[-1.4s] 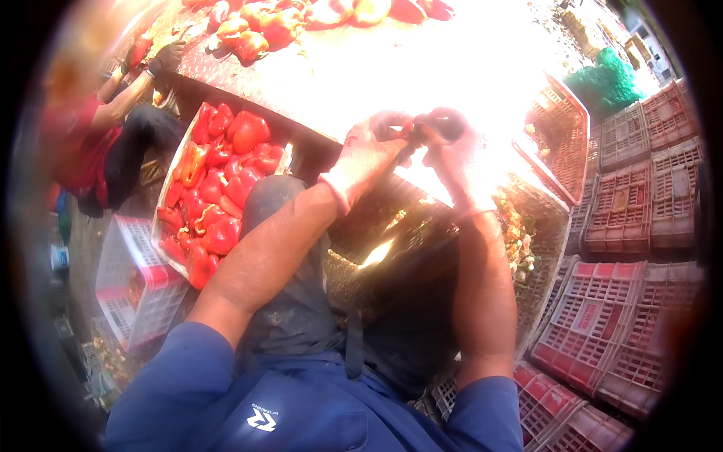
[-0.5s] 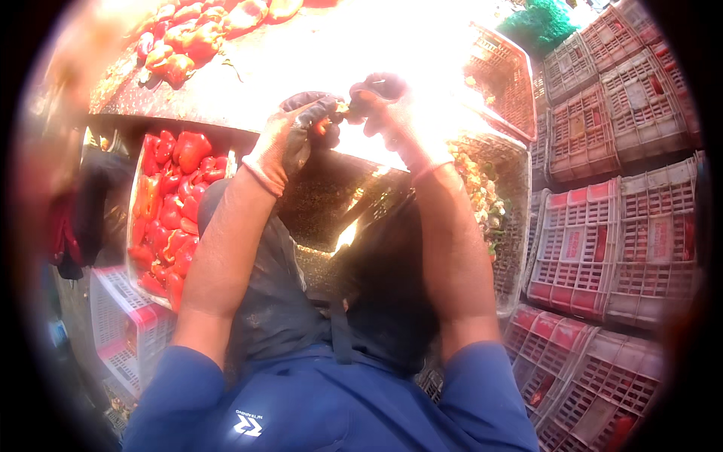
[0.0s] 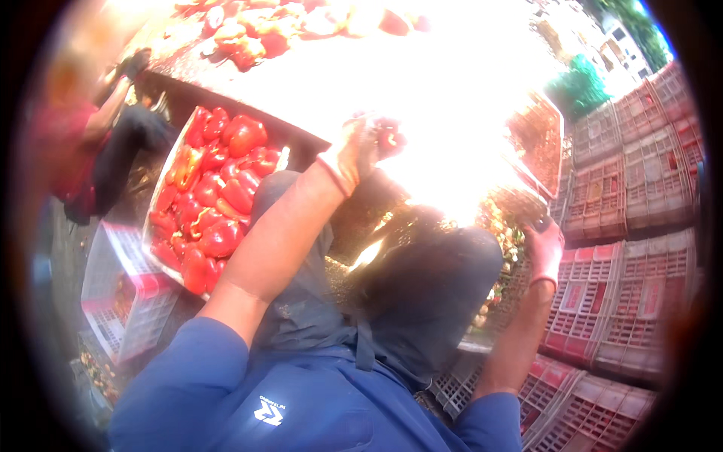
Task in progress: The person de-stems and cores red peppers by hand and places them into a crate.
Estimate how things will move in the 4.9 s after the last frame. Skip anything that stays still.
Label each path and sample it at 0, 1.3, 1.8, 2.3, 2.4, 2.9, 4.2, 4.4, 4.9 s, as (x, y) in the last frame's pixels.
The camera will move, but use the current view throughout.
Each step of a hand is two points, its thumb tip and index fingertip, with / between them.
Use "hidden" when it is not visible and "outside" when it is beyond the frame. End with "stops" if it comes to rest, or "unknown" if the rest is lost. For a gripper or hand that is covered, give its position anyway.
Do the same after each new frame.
curved knife: hidden (406, 134) (389, 116) (404, 93) (404, 93) (403, 104) (419, 111) (425, 108) (419, 113)
small red pepper: (386, 138) (273, 150) (273, 150) hidden hidden hidden hidden hidden hidden
large red bell pepper: hidden hidden (286, 22) (353, 81) (364, 88) (386, 105) (382, 135) (387, 133) (383, 142)
left hand: (395, 119)/(400, 116) (305, 45)/(295, 26) (297, 28)/(296, 20) (342, 44)/(349, 48) (355, 47)/(362, 51) (383, 61)/(390, 64) (378, 77)/(383, 88) (389, 78)/(388, 88) (398, 126)/(391, 100)
right hand: (526, 223)/(537, 217) (405, 157)/(422, 155) (401, 144)/(420, 142) (408, 123)/(412, 118) (408, 125)/(411, 120) (405, 140)/(414, 138) (386, 145)/(394, 136) (394, 137)/(399, 134) (393, 141)/(395, 138)

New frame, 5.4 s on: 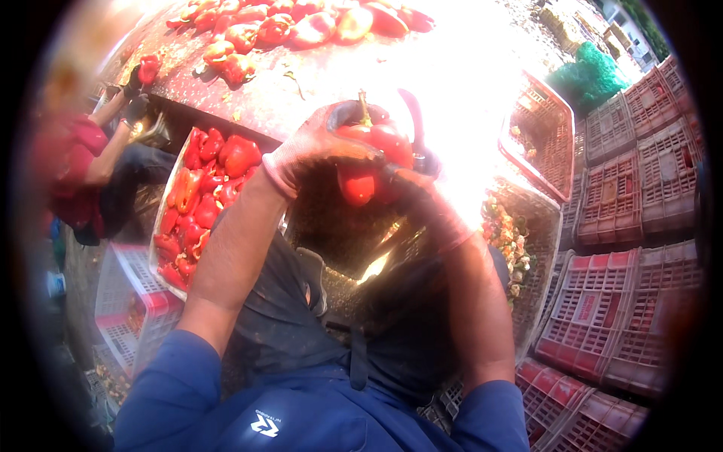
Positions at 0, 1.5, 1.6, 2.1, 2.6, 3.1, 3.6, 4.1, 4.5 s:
curved knife: (417, 127) (425, 118) (421, 117) (426, 112) (424, 114) (466, 111) (268, 107) (253, 172) (260, 174)
large red bell pepper: (374, 162) (378, 154) (374, 155) (359, 144) (353, 140) (297, 81) (346, 63) (312, 68) (317, 70)
red pepper piece: hidden hidden hidden (390, 184) (390, 182) (393, 158) (238, 166) (261, 164) (263, 161)
pepper core with long green stem: hidden (388, 131) (384, 130) (375, 116) (361, 98) (352, 73) (334, 28) (299, 39) (304, 42)
left hand: (380, 158)/(388, 118) (386, 163)/(389, 110) (384, 164)/(388, 112) (376, 141)/(375, 105) (359, 106)/(357, 95) (300, 54)/(281, 50) (357, 72)/(304, 36) (323, 73)/(283, 48) (330, 72)/(295, 55)
right hand: (387, 165)/(387, 153) (399, 141)/(392, 145) (400, 142)/(392, 145) (405, 142)/(405, 143) (401, 152)/(409, 145) (423, 142)/(427, 137) (263, 107)/(286, 72) (266, 173)/(268, 149) (274, 168)/(275, 149)

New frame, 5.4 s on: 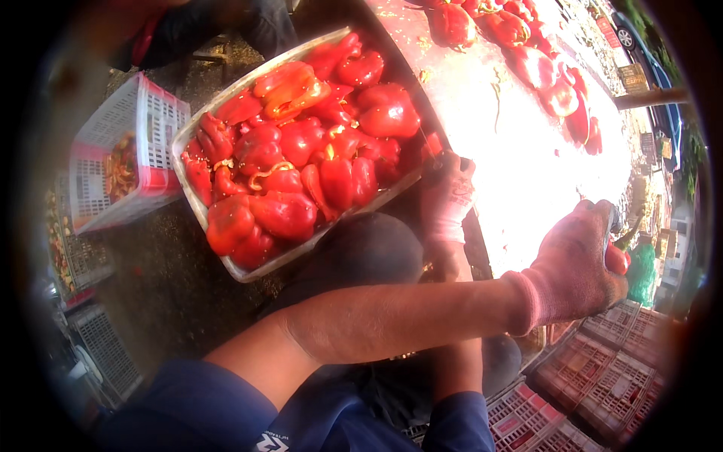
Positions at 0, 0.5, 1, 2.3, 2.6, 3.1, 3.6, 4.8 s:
curved knife: (429, 147) (413, 124) hidden (577, 263) (580, 266) (566, 255) (570, 257) (606, 344)
large red bell pepper: (616, 259) (610, 255) (589, 215) (543, 253) (544, 252) (540, 262) (541, 257) (574, 279)
pepper core with long green stem: (628, 235) (620, 218) (610, 201) (555, 265) (553, 257) hidden hidden (586, 332)
left hand: (607, 270)/(606, 239) (604, 267)/(603, 229) (598, 242)/(599, 185) (538, 280)/(564, 247) (539, 276)/(565, 237) (538, 284)/(572, 244) (543, 288)/(562, 244) (578, 281)/(599, 252)
right hand: (430, 163)/(439, 157) (404, 144)/(414, 143) (523, 214)/(516, 208) (570, 260)/(545, 255) (581, 266)/(558, 258) (547, 258)/(539, 253) (553, 262)/(544, 250) (576, 341)/(577, 335)

